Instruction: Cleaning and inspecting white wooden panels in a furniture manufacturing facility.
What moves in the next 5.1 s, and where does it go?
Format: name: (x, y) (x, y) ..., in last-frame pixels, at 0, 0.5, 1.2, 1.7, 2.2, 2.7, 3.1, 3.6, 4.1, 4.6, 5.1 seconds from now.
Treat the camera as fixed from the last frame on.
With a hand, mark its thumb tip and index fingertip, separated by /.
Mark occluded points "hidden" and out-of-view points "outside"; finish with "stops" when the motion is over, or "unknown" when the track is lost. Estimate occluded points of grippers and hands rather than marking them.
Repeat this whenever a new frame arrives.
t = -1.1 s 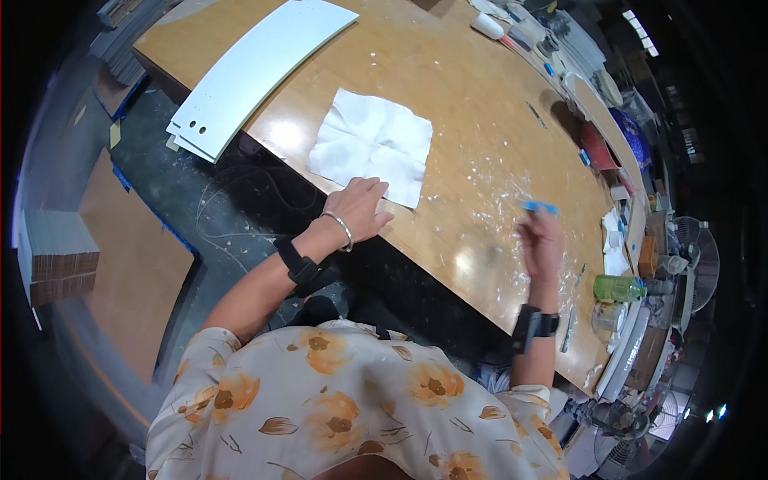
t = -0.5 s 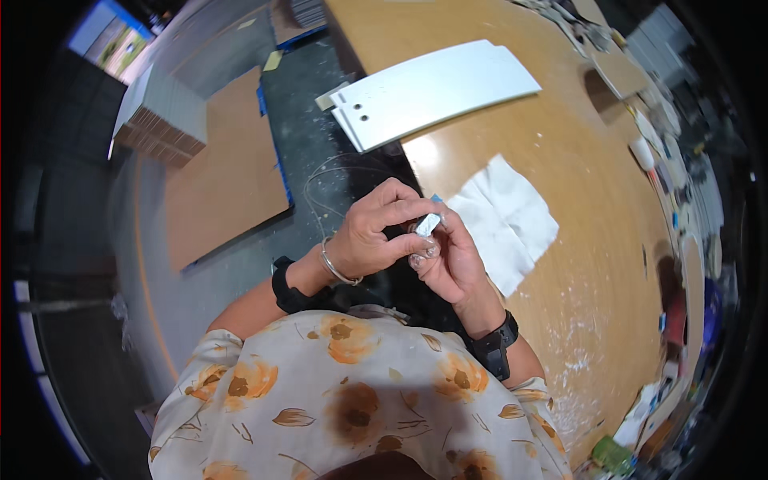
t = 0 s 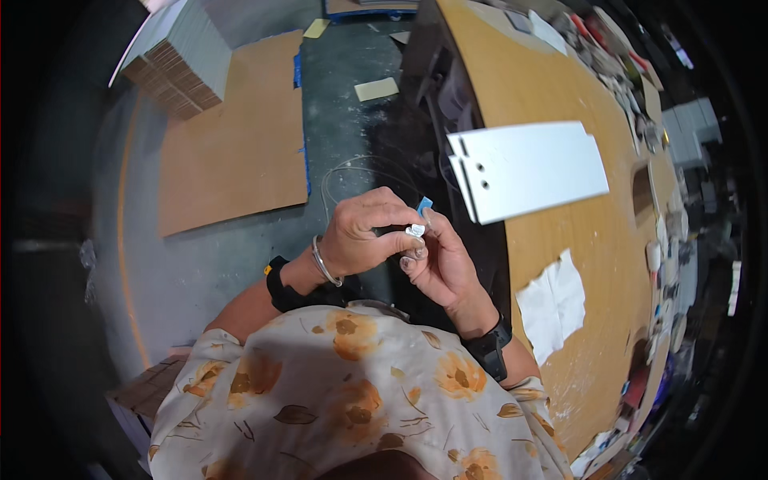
small blue and white sanding block: (420, 217) (300, 117) (323, 41) (343, 2) outside outside outside (177, 4) (170, 14) stops
left hand: (413, 238)/(421, 223) (283, 151)/(274, 113) (260, 77)/(266, 77) (269, 28)/(270, 29) (223, 18)/(222, 17) (190, 13)/(184, 16) (181, 20)/(168, 30) (200, 6)/(180, 19) stops
right hand: (431, 209)/(418, 220) (311, 107)/(299, 117) (324, 43)/(326, 45) (339, 2)/(340, 4) outside outside outside (179, 3)/(176, 5) (172, 12)/(168, 15) stops

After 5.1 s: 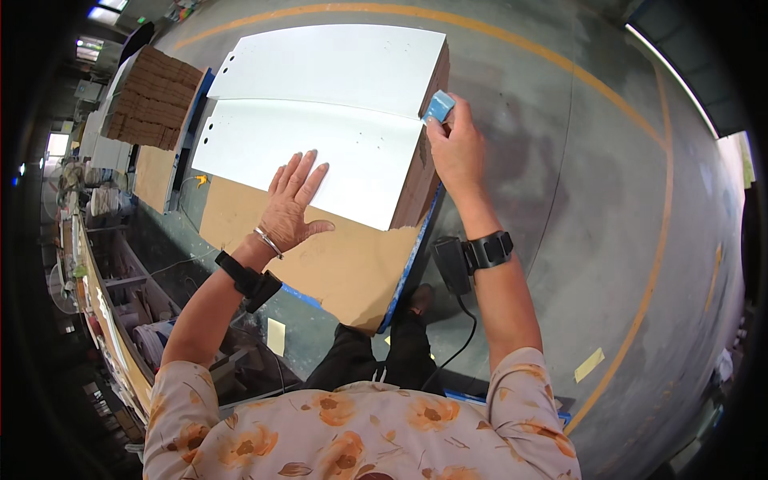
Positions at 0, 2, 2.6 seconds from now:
small blue and white sanding block: (438, 108) (409, 235) (419, 262)
right hand: (437, 119)/(449, 101) (408, 236)/(417, 225) (415, 269)/(420, 244)

